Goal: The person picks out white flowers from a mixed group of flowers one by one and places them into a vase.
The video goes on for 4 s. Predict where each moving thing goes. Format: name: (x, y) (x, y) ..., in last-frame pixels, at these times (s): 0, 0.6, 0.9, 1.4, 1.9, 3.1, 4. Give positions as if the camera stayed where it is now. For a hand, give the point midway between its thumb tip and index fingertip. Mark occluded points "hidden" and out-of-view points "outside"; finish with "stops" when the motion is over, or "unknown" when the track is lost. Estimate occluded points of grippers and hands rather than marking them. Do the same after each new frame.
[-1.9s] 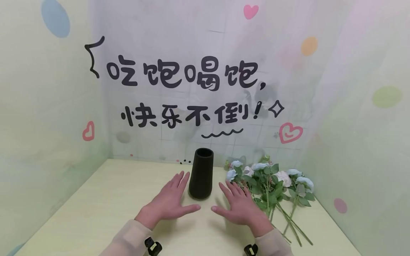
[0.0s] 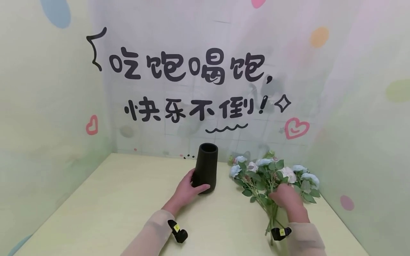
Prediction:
pale blue flower sprig: (272, 183) (272, 183) (272, 181) (271, 177) (266, 167) (235, 183) (230, 187)
right hand: (267, 198) (267, 201) (268, 198) (269, 193) (262, 187) (232, 201) (229, 206)

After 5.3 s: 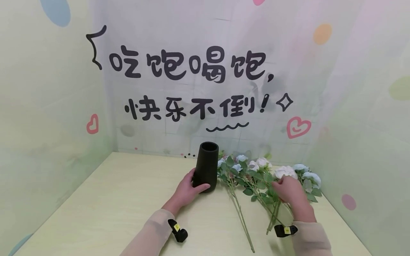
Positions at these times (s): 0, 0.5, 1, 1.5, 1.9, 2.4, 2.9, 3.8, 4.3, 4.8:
white rose with leafy stem: (277, 193) (277, 192) (275, 186) (273, 180) (271, 175) (268, 168) (266, 163) (262, 162) stops
right hand: (268, 189) (271, 204) unknown

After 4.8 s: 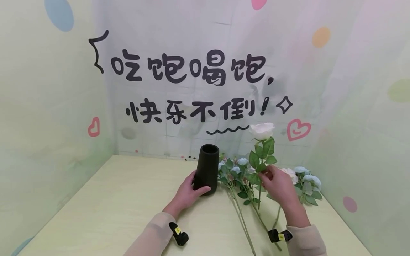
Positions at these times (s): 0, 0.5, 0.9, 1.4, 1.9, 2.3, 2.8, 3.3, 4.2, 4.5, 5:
white rose with leafy stem: (262, 164) (262, 162) (262, 162) (261, 161) (259, 160) (257, 158) (252, 146) (248, 129) (240, 123) (230, 129) (218, 137)
right hand: (253, 174) (253, 173) (253, 172) (253, 172) (250, 170) (248, 168) (242, 157) (237, 140) (225, 131) (218, 135) (210, 146)

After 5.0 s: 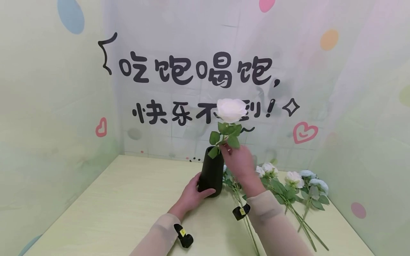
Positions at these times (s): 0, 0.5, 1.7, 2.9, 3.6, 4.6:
white rose with leafy stem: (224, 139) (218, 143) (216, 142) (215, 148) stops
right hand: (216, 148) (217, 150) (214, 151) (223, 156) (240, 165) (272, 168)

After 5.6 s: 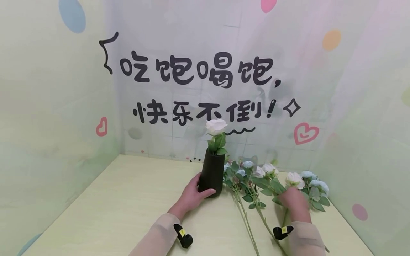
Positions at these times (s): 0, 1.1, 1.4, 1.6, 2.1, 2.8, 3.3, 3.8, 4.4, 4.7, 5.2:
white rose with leafy stem: (277, 191) (283, 188) (285, 183) (284, 178) (281, 168) (279, 159) (277, 157) (277, 155) (281, 151) (287, 147) (297, 145)
right hand: (277, 199) (281, 196) (282, 190) (281, 184) (277, 172) (273, 163) (271, 162) (270, 160) (272, 156) (274, 153) (278, 149)

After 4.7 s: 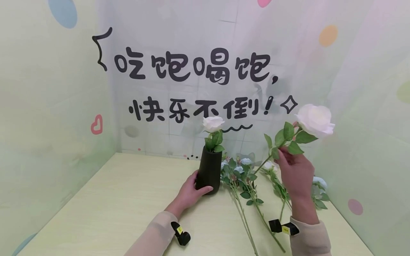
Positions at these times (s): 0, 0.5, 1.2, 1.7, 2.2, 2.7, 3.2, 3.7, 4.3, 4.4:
white rose with leafy stem: (284, 144) (294, 141) (295, 140) (286, 127) (272, 117) (248, 117) (227, 130) (219, 140) (221, 144) (221, 144)
right hand: (271, 150) (275, 146) (273, 145) (265, 133) (253, 123) (232, 124) (215, 138) (210, 150) (213, 144) (212, 144)

